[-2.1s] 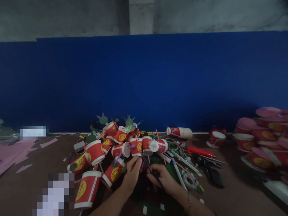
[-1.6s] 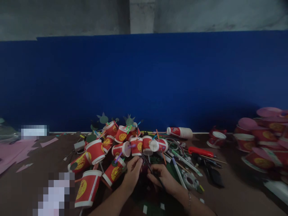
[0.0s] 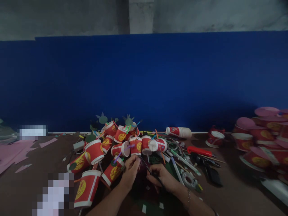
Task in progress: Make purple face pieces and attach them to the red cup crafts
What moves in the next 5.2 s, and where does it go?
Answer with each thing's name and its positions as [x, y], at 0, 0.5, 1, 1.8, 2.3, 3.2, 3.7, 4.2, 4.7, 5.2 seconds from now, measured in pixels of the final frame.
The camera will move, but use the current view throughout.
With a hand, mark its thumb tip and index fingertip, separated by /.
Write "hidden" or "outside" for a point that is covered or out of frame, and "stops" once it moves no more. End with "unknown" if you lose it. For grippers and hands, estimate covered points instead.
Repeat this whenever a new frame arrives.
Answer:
black-handled scissors: [150, 171] [158, 160] [159, 162] [168, 162] [169, 160] [153, 168] [154, 167] [155, 166] stops
small purple paper cutout: [141, 163] [144, 162] hidden hidden [139, 189] hidden hidden hidden hidden hidden
purple paper with drawn face: hidden [150, 178] [150, 178] [158, 174] [151, 158] [139, 149] [144, 152] stops
left hand: [140, 158]/[138, 166] [145, 159]/[144, 165] unknown
right hand: [145, 179]/[150, 180] [152, 163]/[154, 166] [152, 162]/[154, 165] [160, 155]/[161, 156] [163, 155]/[162, 153] [148, 172]/[148, 173] [146, 171]/[150, 173] [148, 168]/[150, 171] [148, 168]/[150, 169] [150, 167]/[151, 171]

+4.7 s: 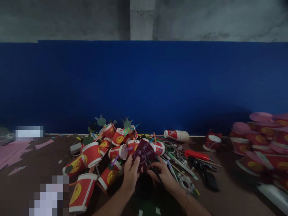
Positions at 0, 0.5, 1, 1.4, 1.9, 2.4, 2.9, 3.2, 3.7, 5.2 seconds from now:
black-handled scissors: [153, 168] [154, 168] [157, 168] [159, 169] [155, 164] [152, 169] stops
purple paper with drawn face: [143, 156] [143, 157] [144, 160] [144, 162] [146, 165] [141, 160] stops
left hand: [141, 156]/[140, 159] [141, 157]/[140, 155] [143, 159]/[144, 159] [143, 159]/[143, 161] [148, 164]/[145, 163] [141, 158]/[140, 158] [142, 159]/[142, 160] [142, 159]/[142, 160] [143, 159]/[143, 162] [143, 159]/[143, 165]
right hand: [145, 171]/[147, 172] [147, 171]/[149, 175] [152, 172]/[152, 175] [153, 173]/[153, 176] [149, 167]/[152, 170] [146, 174]/[146, 175] [144, 174]/[147, 175] stops

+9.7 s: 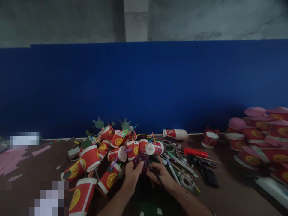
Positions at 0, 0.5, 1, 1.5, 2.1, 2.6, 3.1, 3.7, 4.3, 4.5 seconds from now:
left hand: [144, 161]/[143, 168] [141, 158]/[141, 165] [142, 159]/[141, 166] [143, 159]/[141, 166] [142, 159]/[141, 166] [140, 157]/[139, 159] [140, 158]/[141, 159] [140, 158]/[140, 159] [142, 159]/[140, 168] [142, 159]/[141, 166]

